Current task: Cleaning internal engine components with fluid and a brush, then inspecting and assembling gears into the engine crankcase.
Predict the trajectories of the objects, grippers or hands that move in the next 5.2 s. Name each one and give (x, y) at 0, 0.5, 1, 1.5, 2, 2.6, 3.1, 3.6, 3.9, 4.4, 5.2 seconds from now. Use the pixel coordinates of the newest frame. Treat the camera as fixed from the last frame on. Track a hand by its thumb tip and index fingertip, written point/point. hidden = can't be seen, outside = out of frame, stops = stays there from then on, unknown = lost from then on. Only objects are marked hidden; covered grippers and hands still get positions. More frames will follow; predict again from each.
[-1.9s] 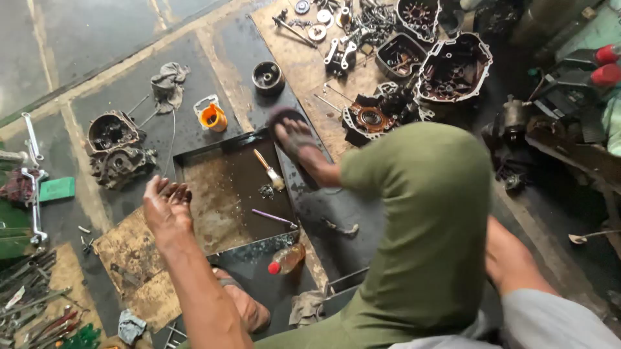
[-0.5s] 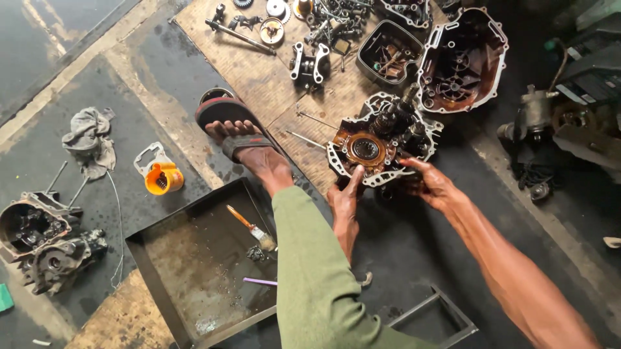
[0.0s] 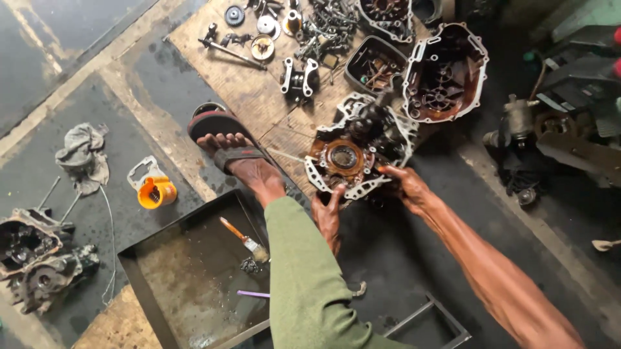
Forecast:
crankcase half with bearing and long studs: (361, 147) (347, 152) (343, 154) (342, 163) (302, 162) stops
small round metal gear: hidden hidden (392, 177) (381, 196) (369, 216) (340, 210) outside outside outside (200, 345) outside
left hand: (340, 188)/(331, 182) (233, 175)/(220, 164) (210, 166)/(199, 151) (283, 183)/(277, 174) (326, 235)/(327, 233) (268, 267)/(277, 258) outside/(193, 340) outside outside/(182, 341) (192, 342)/(192, 337) outside/(193, 340)
right hand: (384, 169)/(377, 170) (368, 167)/(368, 174) (386, 185)/(388, 182) (367, 225)/(370, 210) (365, 228)/(368, 217) (333, 220)/(334, 209) (336, 204)/(333, 180) (337, 199)/(331, 184) (337, 207)/(333, 194) (347, 221)/(337, 203) outside

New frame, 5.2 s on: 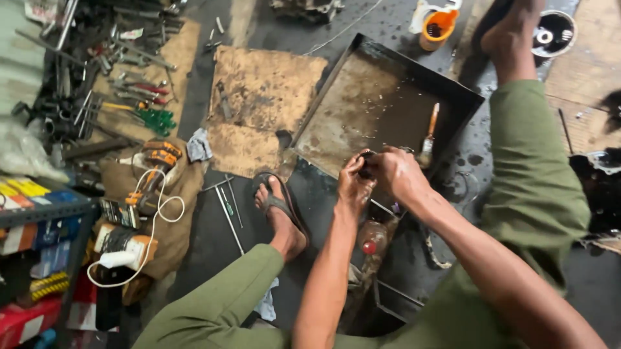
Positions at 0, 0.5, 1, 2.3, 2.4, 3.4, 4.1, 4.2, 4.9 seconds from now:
small round metal gear: (367, 164) (323, 172) hidden hidden hidden (285, 196) (350, 187) (355, 186) (364, 179)
square black metal tray: (388, 121) (401, 121) (415, 112) (440, 121) (434, 124) (370, 132) (392, 135) stops
paintbrush with orange handle: (430, 136) (430, 136) (430, 136) (430, 136) (430, 136) (430, 136) (434, 136) (430, 133) (421, 157)
left hand: (360, 158)/(365, 150) (314, 168)/(319, 162) (320, 180)/(320, 166) (322, 185)/(312, 158) (321, 182)/(310, 157) (282, 188)/(282, 185) (335, 173)/(347, 176) (344, 174)/(350, 175) (366, 179)/(363, 175)
right hand: (378, 166)/(375, 159) (440, 161)/(457, 170) (464, 158)/(471, 164) (489, 172)/(497, 180) (485, 173)/(495, 183) (404, 176)/(416, 176) (419, 159)/(437, 142) (421, 157)/(439, 142) (422, 162)/(424, 145)

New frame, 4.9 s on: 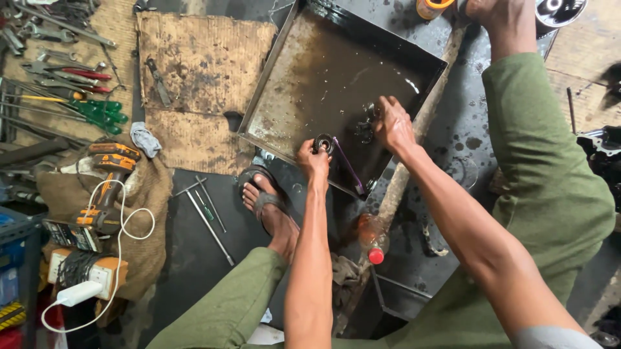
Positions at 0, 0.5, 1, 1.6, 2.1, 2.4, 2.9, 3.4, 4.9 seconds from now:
paintbrush with orange handle: (376, 116) (362, 124) (335, 126) (338, 129) (367, 104) (360, 132) (338, 147) (349, 121) (341, 130)
left hand: (325, 145)/(321, 141) (322, 135)/(322, 134) (307, 134)/(322, 125) (309, 135)/(327, 126) (303, 137)/(324, 125) (305, 133)/(323, 125) (313, 141)/(330, 133) (309, 131)/(315, 128) (307, 135)/(330, 127)
right hand: (378, 121)/(379, 103) (339, 127)/(337, 119) (324, 137)/(322, 132) (328, 140)/(325, 137) (361, 109)/(356, 102) (350, 138)/(348, 132) (336, 152)/(331, 145) (349, 123)/(348, 113) (332, 135)/(328, 125)

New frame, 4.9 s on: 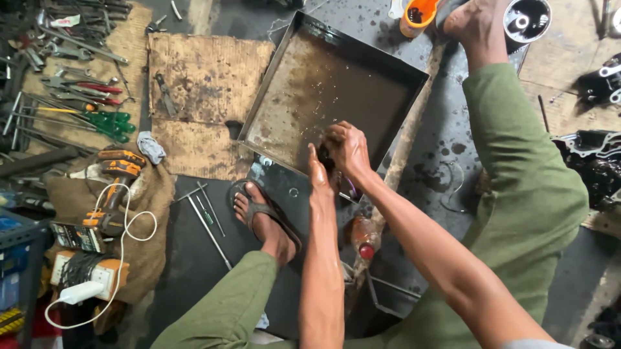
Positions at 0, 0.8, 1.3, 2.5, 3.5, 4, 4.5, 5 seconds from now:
small round metal gear: (326, 155) (321, 152) (318, 145) (322, 147) (321, 145) (324, 150) (317, 146) (326, 146)
paintbrush with orange handle: (332, 142) (347, 148) (335, 155) (330, 159) (344, 164) (338, 147) (355, 126) (353, 125)
left hand: (308, 146)/(330, 137) (300, 140)/(323, 130) (298, 137)/(319, 130) (309, 136)/(332, 130) (293, 137)/(325, 127) (299, 140)/(327, 129) (322, 143)/(318, 132) (307, 138)/(322, 130)
right hand: (330, 145)/(326, 136) (339, 149)/(334, 143) (330, 158)/(325, 148) (325, 156)/(320, 147) (329, 168)/(324, 154) (330, 149)/(322, 137) (370, 126)/(363, 105) (334, 133)/(335, 122)

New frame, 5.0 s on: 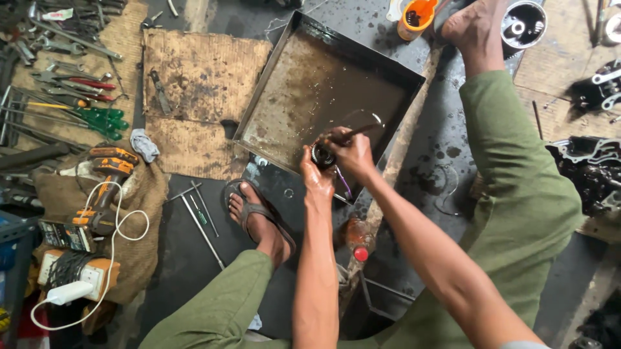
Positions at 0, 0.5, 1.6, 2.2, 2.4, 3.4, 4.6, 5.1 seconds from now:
small round metal gear: (323, 154) (323, 155) (310, 153) (317, 155) (321, 153) (316, 156) (316, 136) (324, 135)
paintbrush with orange handle: (351, 134) (328, 168) (330, 150) (337, 158) (335, 154) (347, 153) (305, 167) (324, 147)
left hand: (304, 145)/(320, 138) (308, 145)/(327, 136) (295, 146)/(315, 136) (297, 145)/(318, 135) (300, 146)/(323, 137) (312, 148)/(312, 143) (304, 131)/(323, 124) (300, 127)/(316, 119)
right hand: (332, 141)/(333, 130) (325, 164)/(318, 158) (314, 154)/(314, 144) (329, 155)/(324, 145) (332, 150)/(326, 144) (333, 151)/(328, 142) (314, 153)/(308, 144) (324, 132)/(319, 124)

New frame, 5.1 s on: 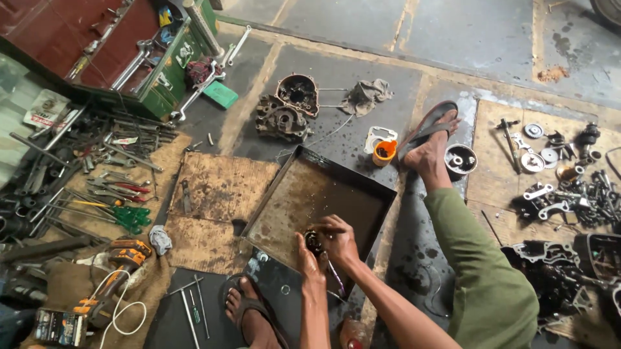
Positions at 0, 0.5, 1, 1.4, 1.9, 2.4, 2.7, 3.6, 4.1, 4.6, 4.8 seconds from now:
small round metal gear: (314, 241) (311, 245) (309, 247) (305, 250) (300, 254) (285, 261) (289, 259) (289, 245) (288, 240) (286, 235) (285, 235)
paintbrush with orange handle: (327, 231) hidden hidden hidden (336, 222) stops
plastic bottle with red cap: (353, 334) (353, 334) (353, 334) (353, 334) (353, 334) (353, 334) (353, 334) (331, 306) (331, 255) stops
left hand: (296, 234)/(308, 229) (296, 237)/(310, 230) (293, 237)/(314, 231) (296, 238)/(319, 235) (302, 246)/(300, 237) (292, 254)/(289, 254) (292, 254)/(288, 253) (286, 249)/(282, 236) (284, 242)/(286, 233) (284, 241)/(285, 226) (283, 242)/(283, 225)
right hand: (319, 232)/(316, 225) (323, 245)/(324, 242) (317, 243)/(312, 235) (316, 250)/(311, 244) (329, 228)/(329, 221) (346, 239)/(347, 236) (330, 281)/(325, 279) (332, 337)/(319, 317) (333, 275)/(345, 256) (338, 269)/(352, 254) (340, 265)/(350, 248)

